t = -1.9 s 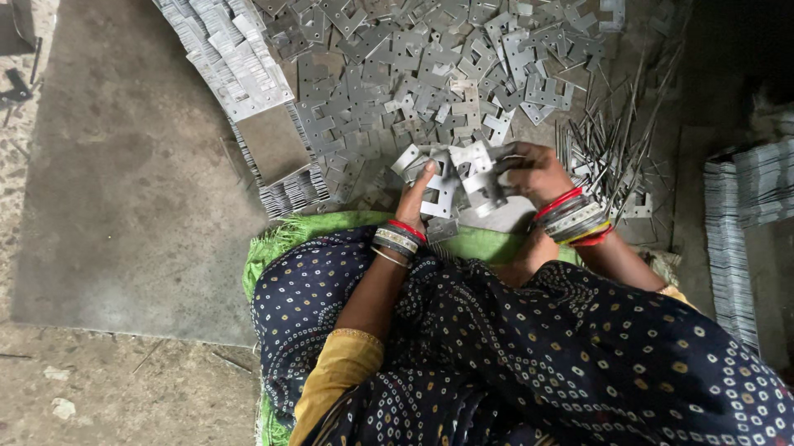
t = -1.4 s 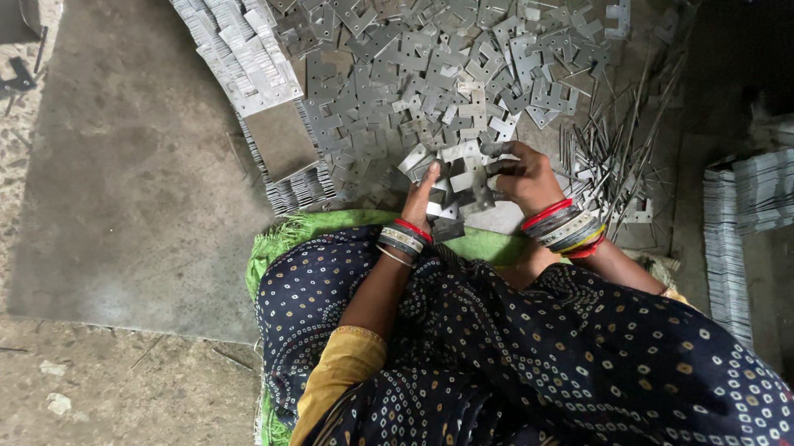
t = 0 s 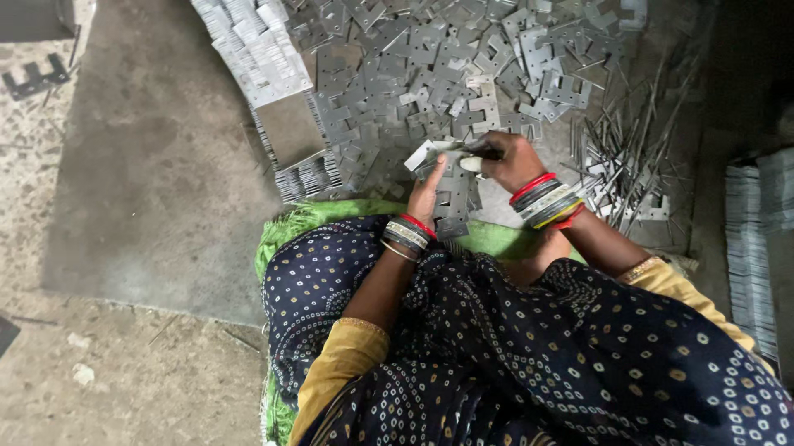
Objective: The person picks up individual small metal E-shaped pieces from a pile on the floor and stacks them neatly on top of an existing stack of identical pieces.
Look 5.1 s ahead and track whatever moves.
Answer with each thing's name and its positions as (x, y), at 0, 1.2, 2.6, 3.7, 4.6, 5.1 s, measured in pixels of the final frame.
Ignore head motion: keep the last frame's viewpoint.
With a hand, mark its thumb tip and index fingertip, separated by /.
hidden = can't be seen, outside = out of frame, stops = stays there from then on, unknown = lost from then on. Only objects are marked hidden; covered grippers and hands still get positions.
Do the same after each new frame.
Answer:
left hand: (442, 159)/(445, 152) (420, 146)/(456, 152) (413, 146)/(447, 150) (426, 153)/(439, 149) (436, 164)/(438, 157) (428, 157)/(439, 154)
right hand: (477, 164)/(476, 149) (500, 205)/(487, 201) (499, 178)/(501, 150) (506, 189)/(509, 163) (495, 114)/(513, 91) (507, 139)/(507, 112)

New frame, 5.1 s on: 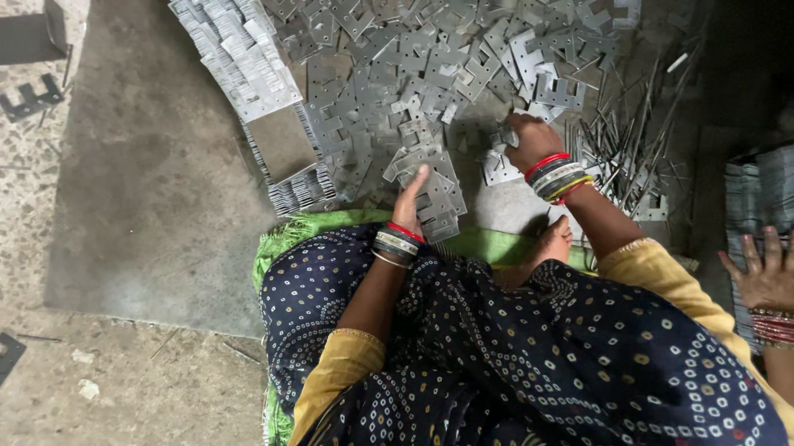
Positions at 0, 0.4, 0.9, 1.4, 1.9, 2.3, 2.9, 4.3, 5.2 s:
E-shaped metal plate: (500, 170) (500, 170) (500, 170) (500, 170) (504, 182) (436, 191) hidden hidden hidden
E-shaped metal plate: hidden hidden hidden hidden hidden hidden hidden (498, 221) (476, 215)
left hand: (422, 170)/(434, 167) (425, 168)/(437, 167) (427, 165)/(435, 162) (440, 175)/(450, 170) (435, 170)/(443, 166) (418, 162)/(443, 172) (415, 164)/(437, 163) stops
right hand: (501, 151)/(501, 124) (501, 149)/(492, 128) (493, 149)/(490, 139) (506, 173)/(498, 153) (529, 186)/(522, 165) (483, 183)/(485, 167) (489, 157)/(486, 127) (494, 189)/(490, 169) (475, 230)/(478, 198)

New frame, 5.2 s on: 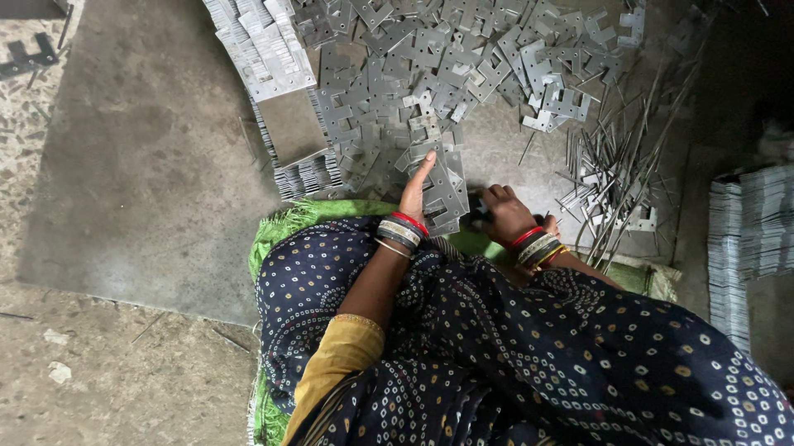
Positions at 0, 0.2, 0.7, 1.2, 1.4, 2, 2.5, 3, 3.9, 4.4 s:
bunch of grey E-shaped metal plates: (443, 190) (443, 191) (445, 193) (444, 191) (445, 198) (366, 47) (342, 93) (332, 83) (310, 82) (315, 91)
E-shaped metal plate: (479, 213) (478, 214) (479, 215) (482, 171) (451, 199) hidden hidden hidden hidden hidden
left hand: (428, 157)/(442, 154) (428, 158)/(441, 153) (430, 158)/(441, 155) (429, 161)/(440, 155) (428, 160)/(440, 157) (396, 74)/(365, 18) (337, 136)/(326, 94) (338, 125)/(316, 87) (267, 58)/(285, 58) (242, 47)/(275, 40)
right hand: (477, 227)/(481, 195) (478, 230)/(482, 198) (482, 233)/(479, 201) (495, 183)/(495, 167) (472, 198)/(471, 183) (530, 130)/(528, 81) (382, 103)/(360, 63) (350, 99)/(323, 53) (336, 95)/(320, 44) (339, 114)/(327, 45)

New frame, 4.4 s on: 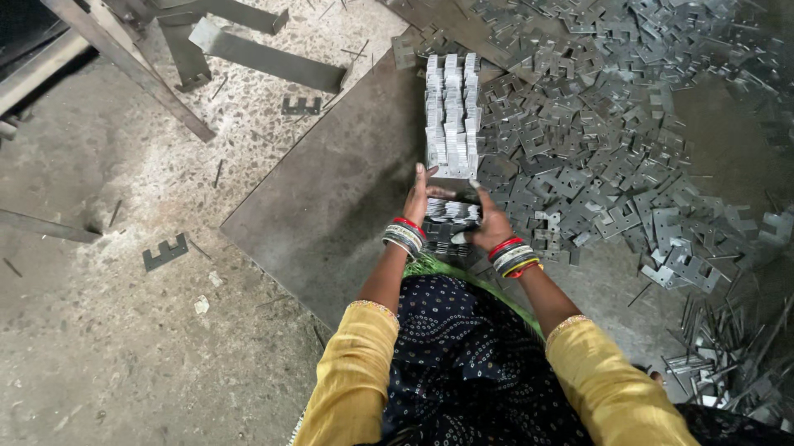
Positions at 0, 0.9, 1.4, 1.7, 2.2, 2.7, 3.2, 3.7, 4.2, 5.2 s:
bunch of grey E-shaped metal plates: (452, 213) (444, 207) (449, 214) (449, 201) (448, 201) (446, 193) (454, 155) (454, 152) (449, 128) (449, 128)
left hand: (417, 168)/(438, 169) (434, 215)/(415, 204) (431, 211)/(419, 195) (430, 199)/(422, 192) (433, 211)/(417, 185) (432, 216)/(417, 187) (440, 174)/(416, 141) (452, 177)/(418, 122) (464, 214)/(450, 195) (435, 107)/(412, 94)
right hand: (462, 236)/(476, 186) (462, 229)/(464, 188) (464, 224)/(467, 185) (464, 209)/(476, 177) (464, 214)/(479, 180) (473, 210)/(479, 178) (477, 175)/(499, 143) (466, 176)/(494, 133) (456, 166)/(459, 121) (455, 145)/(473, 98)

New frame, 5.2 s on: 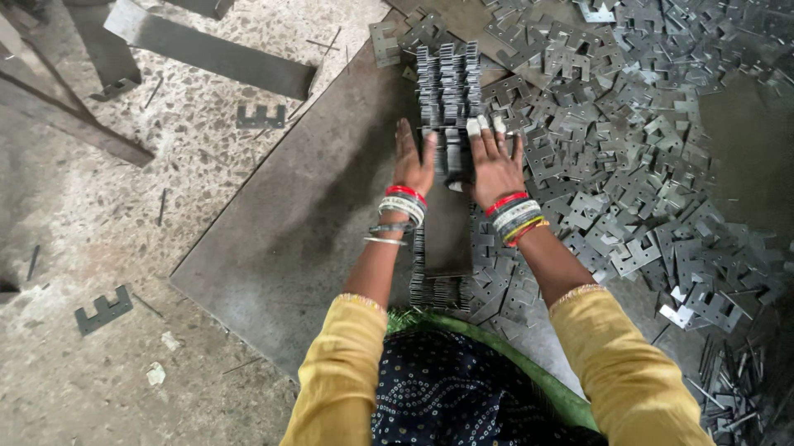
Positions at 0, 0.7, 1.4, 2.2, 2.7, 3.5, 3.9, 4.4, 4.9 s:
left hand: (433, 137)/(404, 118) (417, 95)/(411, 84) (490, 209)/(496, 190) (464, 191)/(477, 191) (455, 185)/(470, 184) (505, 194)/(515, 199) (515, 200)/(516, 206) (505, 192)/(529, 200) (510, 192)/(518, 193)
right hand: (457, 183)/(479, 127) (447, 149)/(484, 102) (503, 153)/(525, 120) (561, 225)/(585, 190) (491, 192)/(495, 163) (566, 267)/(582, 248) (578, 262)/(583, 247) (572, 257)/(579, 232) (585, 247)/(582, 226)

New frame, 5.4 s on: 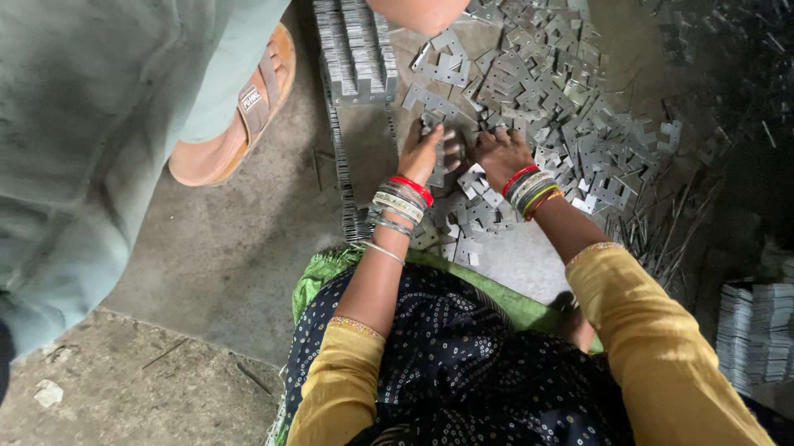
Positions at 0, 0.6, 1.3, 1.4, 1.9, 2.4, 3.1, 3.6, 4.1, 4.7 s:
small bunch of grey E-shaped metal plates: (433, 151) (446, 150) (441, 153) (442, 154) (447, 162) (450, 161) (449, 158) (450, 154) (450, 151) (446, 141)
left hand: (439, 129)/(438, 124) (444, 126)/(456, 126) (419, 110)/(453, 124) (417, 111)/(453, 123) (411, 117)/(450, 122) (415, 120)/(456, 129) (436, 123)/(435, 126) (432, 117)/(444, 118) (425, 118)/(432, 115) (436, 128)/(448, 117)
right hand: (499, 163)/(484, 151) (485, 194)/(488, 170) (451, 219)/(446, 197) (448, 224)/(440, 201) (511, 134)/(516, 115) (507, 142)/(525, 127) (491, 146)/(491, 127) (494, 181)/(485, 167) (503, 143)/(494, 132) (447, 209)/(456, 187)

